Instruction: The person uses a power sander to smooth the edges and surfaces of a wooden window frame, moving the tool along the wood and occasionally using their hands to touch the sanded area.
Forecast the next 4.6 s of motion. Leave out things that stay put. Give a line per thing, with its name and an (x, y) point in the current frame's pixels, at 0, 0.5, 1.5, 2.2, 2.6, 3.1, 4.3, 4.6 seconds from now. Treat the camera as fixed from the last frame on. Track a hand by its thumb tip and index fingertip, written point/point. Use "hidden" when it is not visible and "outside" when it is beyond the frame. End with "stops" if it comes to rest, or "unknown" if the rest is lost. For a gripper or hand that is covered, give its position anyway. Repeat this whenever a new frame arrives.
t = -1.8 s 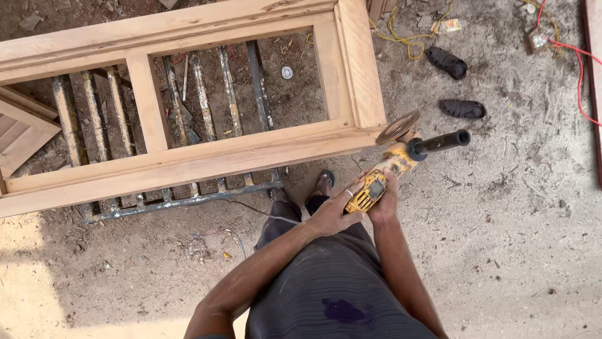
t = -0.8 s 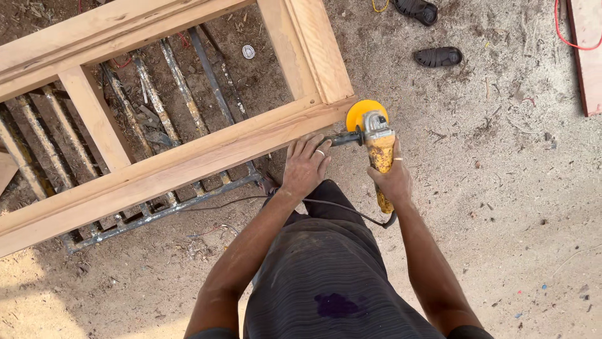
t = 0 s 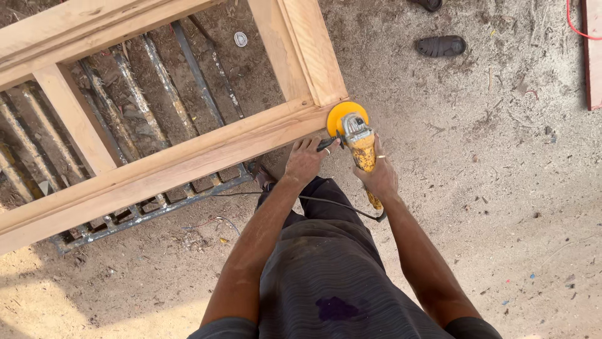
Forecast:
yellow corded power sander: (359, 144) (258, 158) (362, 130) (363, 122) (333, 49) outside (298, 32) (305, 30)
left hand: (315, 149)/(338, 135) (229, 191)/(239, 169) (320, 147)/(341, 132) (315, 119)/(342, 105) (293, 50)/(314, 38) outside (198, 235)/(200, 243) (183, 141)/(176, 136)
right hand: (353, 164)/(381, 126) (267, 186)/(272, 144) (360, 159)/(382, 122) (350, 134)/(378, 112) (327, 50)/(352, 37) outside (295, 37)/(293, 39) (297, 39)/(303, 33)

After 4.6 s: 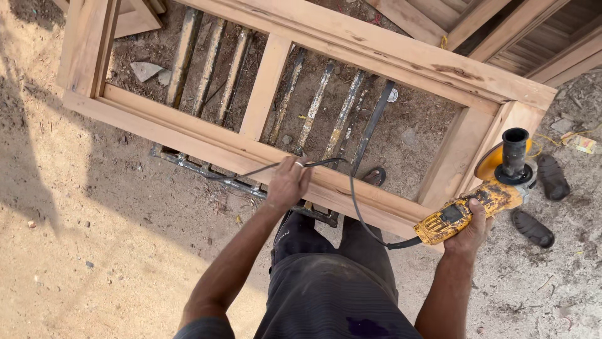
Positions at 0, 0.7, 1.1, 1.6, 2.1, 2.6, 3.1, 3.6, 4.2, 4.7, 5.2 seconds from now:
yellow corded power sander: (484, 200) (521, 177) (468, 96) (552, 128) (548, 145) (475, 90) (425, 88) (486, 115) (475, 113) (463, 105) (482, 113)
left hand: (310, 172)/(306, 161) (428, 148)/(434, 131) (426, 90)/(448, 72) (507, 104)/(539, 100) (506, 119)/(537, 119) (424, 81)/(449, 73) (375, 88)/(398, 74) (433, 100)/(466, 90) (422, 100)/(452, 90) (409, 100)/(438, 87) (428, 102)/(459, 91)
right hand: (473, 201)/(478, 195) (494, 185)/(529, 174) (452, 114)/(499, 90) (523, 139)/(578, 133) (520, 154)/(569, 150) (456, 106)/(504, 82) (416, 103)/(452, 77) (470, 124)/(517, 103) (459, 121)/(503, 103) (452, 117)/(488, 98) (467, 123)/(510, 107)

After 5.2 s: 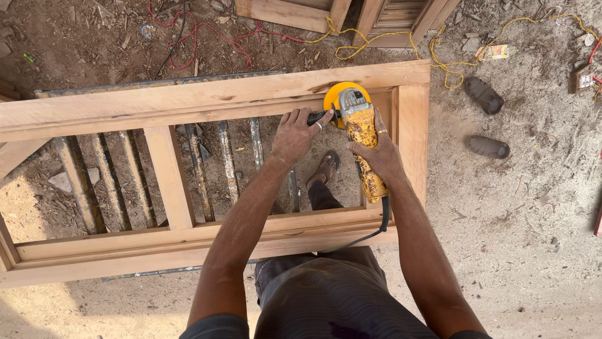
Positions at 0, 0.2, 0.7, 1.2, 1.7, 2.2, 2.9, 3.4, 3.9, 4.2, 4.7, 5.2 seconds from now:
yellow corded power sander: (359, 128) (368, 126) (356, 125) (349, 155) (440, 211) (456, 224) (456, 228) (456, 231) (456, 230) (459, 234) (473, 231) (469, 240)
left hand: (310, 132)/(331, 114) (319, 130)/(340, 112) (309, 134)/(327, 112) (300, 146)/(301, 131) (323, 99)/(327, 88) (324, 97)/(329, 88) (329, 98)/(331, 88) (327, 88)/(326, 77) (357, 109)/(352, 98) (365, 96)/(358, 93) (415, 285)/(434, 266) (400, 206)/(393, 188)
right hand: (347, 147)/(381, 111) (354, 145)/(390, 109) (345, 144)/(378, 107) (340, 178)/(366, 136) (424, 223)/(442, 208) (441, 233)/(457, 224) (442, 235)/(457, 225) (442, 235)/(456, 228) (443, 237)/(459, 230) (445, 239)/(461, 231) (469, 241)/(454, 232) (471, 247)/(456, 234)

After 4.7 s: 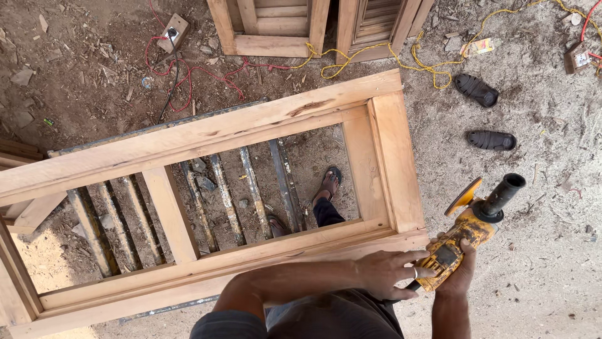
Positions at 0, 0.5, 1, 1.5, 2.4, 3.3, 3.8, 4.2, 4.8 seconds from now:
yellow corded power sander: (466, 231) (466, 240) (467, 248) (467, 249) (465, 247) (402, 167) (350, 151) (332, 145) (333, 148)
left hand: (412, 295)/(430, 273) (385, 216)/(379, 198) (335, 135)/(321, 130) (326, 112)/(320, 106) (284, 111)/(289, 95) (379, 232)/(373, 207) (367, 220)/(361, 194) (362, 197)/(353, 188) (362, 199)/(355, 191)
right hand: (464, 242)/(450, 234) (469, 248)/(453, 236) (467, 258)/(453, 246) (466, 259)/(452, 247) (462, 256)/(451, 246) (395, 173)/(399, 164) (339, 169)/(360, 134) (321, 164)/(342, 130) (323, 166)/(344, 133)

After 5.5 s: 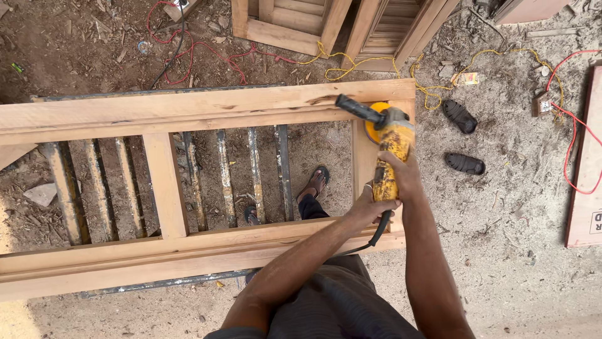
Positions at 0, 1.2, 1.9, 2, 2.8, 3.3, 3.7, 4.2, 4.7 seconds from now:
yellow corded power sander: (393, 149) (420, 136) (237, 118) (214, 121) (359, 103) (417, 129) (413, 131) (375, 100) (416, 116)
left hand: (396, 206)/(386, 187) (382, 204)/(376, 185) (194, 128)/(186, 116) (181, 129)/(176, 119) (324, 101)/(331, 86) (379, 116)/(400, 106) (374, 120)/(395, 110) (341, 94)/(352, 83) (382, 95)/(401, 87)
right hand: (382, 155)/(389, 145) (407, 145)/(424, 129) (228, 139)/(254, 98) (211, 147)/(234, 102) (356, 110)/(376, 94) (414, 133)/(433, 127) (413, 133)/(431, 125) (376, 107)/(397, 92) (416, 117)/(431, 112)

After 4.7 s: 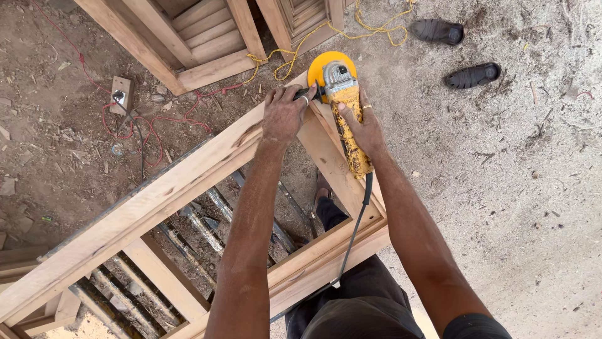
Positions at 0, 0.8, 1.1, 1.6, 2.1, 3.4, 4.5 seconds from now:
yellow corded power sander: (345, 105) (355, 141) (345, 106) (365, 142) (366, 151) (383, 177) (422, 253)
left hand: (302, 107)/(314, 89) (317, 147)/(325, 128) (302, 114)/(315, 96) (325, 146)/(337, 130) (325, 147)/(340, 135) (345, 170)/(358, 156) (387, 246)/(401, 236)
right hand: (342, 110)/(362, 90) (351, 143)/(368, 118) (341, 111)/(361, 92) (362, 149)/(381, 125) (365, 154)/(384, 136) (383, 182)/(401, 163) (426, 262)/(438, 244)

